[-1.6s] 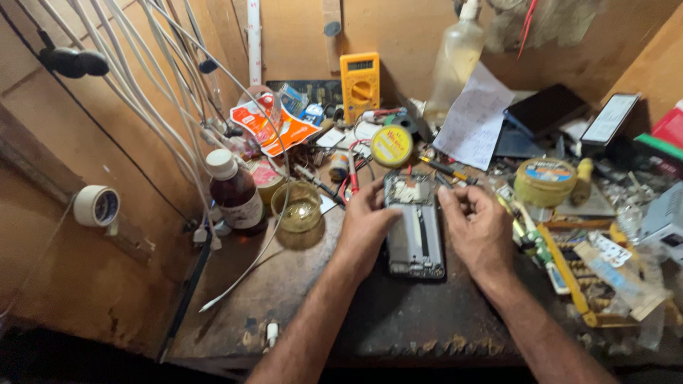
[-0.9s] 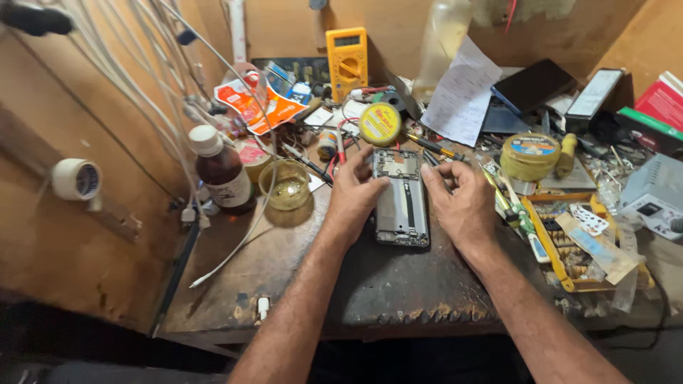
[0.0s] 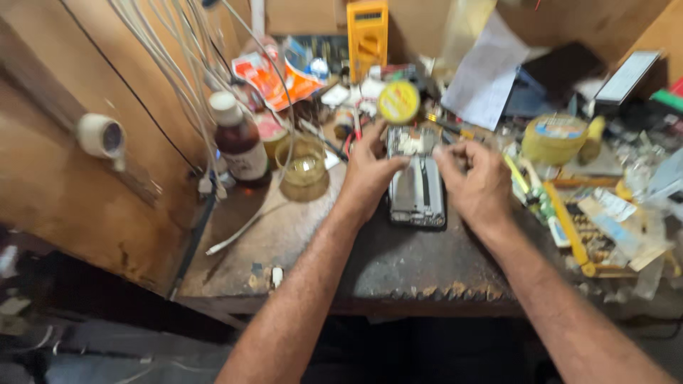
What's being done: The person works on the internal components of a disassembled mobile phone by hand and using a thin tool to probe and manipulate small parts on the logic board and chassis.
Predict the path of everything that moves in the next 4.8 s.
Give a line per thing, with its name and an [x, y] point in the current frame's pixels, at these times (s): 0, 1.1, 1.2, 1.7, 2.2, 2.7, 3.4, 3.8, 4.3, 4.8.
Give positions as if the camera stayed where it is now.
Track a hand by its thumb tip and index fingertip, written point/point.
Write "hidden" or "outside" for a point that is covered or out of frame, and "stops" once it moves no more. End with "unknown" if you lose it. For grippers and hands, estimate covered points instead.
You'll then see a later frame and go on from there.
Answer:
thin metal tweezers: [457, 156] [467, 144] [467, 141] [456, 147] [453, 145] [452, 142] [454, 156] [458, 160] [471, 156] [456, 165]
left hand: [407, 163]/[400, 118] [401, 157]/[400, 119] [401, 158]/[400, 120] [400, 156]/[398, 119] stops
right hand: [437, 151]/[448, 152] [454, 138]/[451, 148] [455, 140]/[454, 145] [433, 148]/[428, 151] [430, 148]/[425, 154] [433, 147]/[424, 153] [431, 157]/[427, 138] [432, 160]/[425, 151] [441, 155]/[437, 143] [428, 166]/[424, 150]

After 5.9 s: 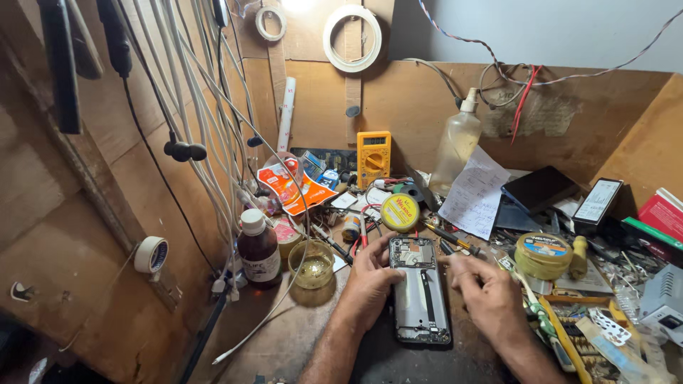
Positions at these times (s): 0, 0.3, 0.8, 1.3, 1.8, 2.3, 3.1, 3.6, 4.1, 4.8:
thin metal tweezers: [471, 277] [454, 275] [436, 278] [434, 278] [433, 273] [469, 265] [457, 270] [457, 267] [468, 249] [460, 246]
right hand: [453, 261]/[446, 264] [435, 275]/[438, 265] [415, 276]/[417, 267] [414, 277]/[416, 271] [416, 269]/[419, 266] [455, 256]/[456, 259] [440, 266]/[435, 281] [445, 259]/[445, 279] [455, 243]/[455, 247] [447, 242]/[452, 240]

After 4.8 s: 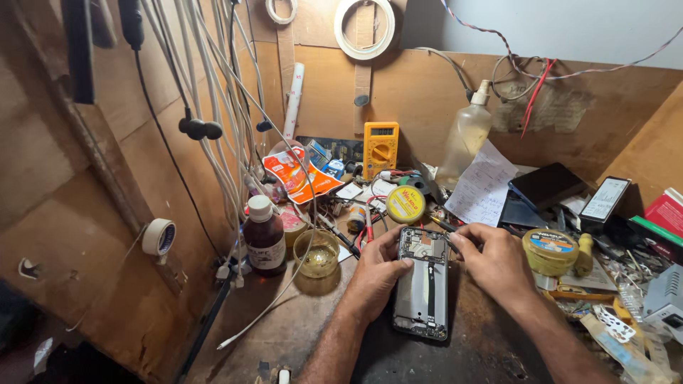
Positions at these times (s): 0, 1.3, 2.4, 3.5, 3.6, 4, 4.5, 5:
thin metal tweezers: [466, 241] hidden [463, 255] [435, 271] [434, 272] [430, 275] [449, 270] [469, 264]
left hand: [410, 264]/[415, 227] [412, 267]/[421, 235] [407, 266]/[407, 225] [406, 269]/[401, 226] [406, 268]/[401, 227] [408, 268]/[411, 231] [407, 267]/[410, 230] [403, 269]/[403, 226]
right hand: [454, 237]/[458, 235] [450, 229]/[449, 234] [444, 258]/[440, 250] [417, 268]/[417, 261] [416, 270]/[417, 264] [416, 270]/[417, 263] [418, 269]/[420, 262] [453, 252]/[455, 249]

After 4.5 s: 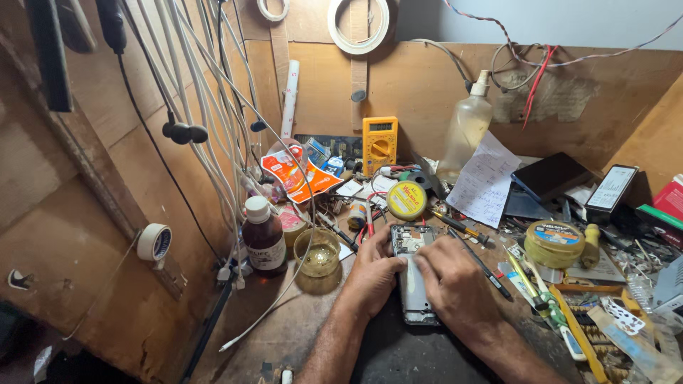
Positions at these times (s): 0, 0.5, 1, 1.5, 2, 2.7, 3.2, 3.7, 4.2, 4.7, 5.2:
disassembled mobile phone: [416, 275] [423, 276] [425, 271] [425, 272] [424, 269] [437, 253] [408, 248] [409, 250] [407, 251] stops
thin metal tweezers: [451, 262] [472, 256] [483, 256] [471, 260] [472, 255] [485, 298] [459, 330] [488, 309] [501, 312] [482, 285] [466, 275]
left hand: [408, 260]/[411, 223] [405, 263]/[404, 220] [408, 259]/[403, 214] [407, 259]/[403, 215] [407, 258]/[407, 218] [387, 225]/[410, 219] [413, 240]/[420, 230] [414, 238]/[422, 229] [409, 236]/[420, 227] [406, 232]/[421, 228] [406, 230]/[419, 226]
right hand: [419, 262]/[422, 255] [455, 244]/[457, 240] [462, 249]/[460, 247] [447, 256]/[452, 249] [451, 251]/[455, 248] [477, 237]/[481, 237] [443, 271]/[444, 272] [459, 274]/[463, 282] [498, 265]/[476, 272] [473, 278]/[466, 279] [461, 279]/[458, 268]

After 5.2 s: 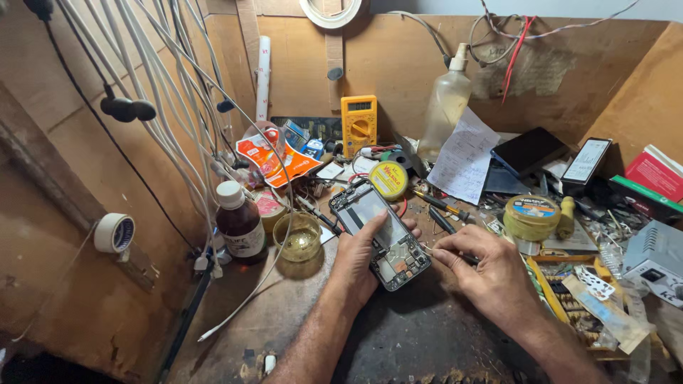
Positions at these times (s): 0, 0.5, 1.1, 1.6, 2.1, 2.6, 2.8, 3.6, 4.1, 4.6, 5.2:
thin metal tweezers: [444, 254] [442, 253] [442, 259] [441, 262] [439, 262] [438, 263] [439, 263] [441, 266] [433, 266] [433, 264] [458, 258]
left hand: [383, 212]/[398, 207] [382, 215]/[396, 211] [385, 217]/[395, 214] [381, 213]/[393, 212] [379, 211]/[395, 212] [379, 211]/[394, 212] [380, 211]/[394, 214] [380, 209]/[398, 209] [381, 209]/[396, 208] [382, 210]/[396, 210] [332, 200]/[391, 203]
right hand: [439, 258]/[437, 248] [435, 255]/[431, 244] [430, 263]/[430, 253] [430, 266]/[426, 256] [430, 267]/[426, 256] [432, 268]/[425, 260] [430, 266]/[422, 257] [433, 269]/[426, 261] [428, 272]/[425, 262] [431, 268]/[424, 255] [439, 243]/[436, 258]

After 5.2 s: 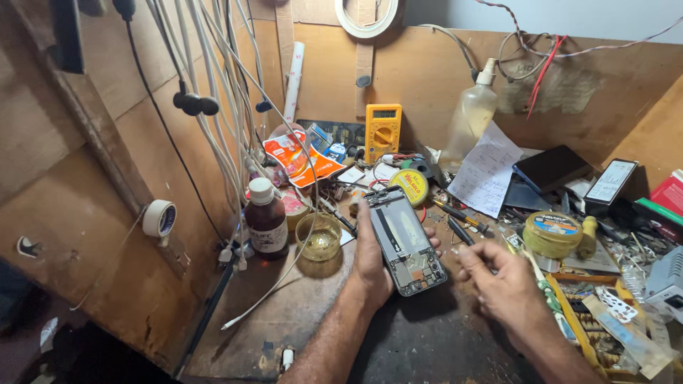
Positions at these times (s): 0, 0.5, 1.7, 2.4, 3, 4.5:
disassembled mobile phone: [404, 240] [415, 237] [436, 235] [428, 222] [428, 226] [399, 240]
thin metal tweezers: [479, 269] [481, 297] [487, 304] [483, 297] [484, 300] [455, 240]
left hand: [358, 203]/[415, 210] [389, 208]/[420, 215] [418, 238]/[422, 237] [410, 232]/[414, 235] [411, 233]/[416, 229] [421, 267]/[387, 222]
right hand: [461, 252]/[456, 267] [458, 251]/[457, 259] [459, 260]/[458, 257] [454, 257]/[459, 256] [453, 260]/[456, 258] [450, 244]/[441, 234]

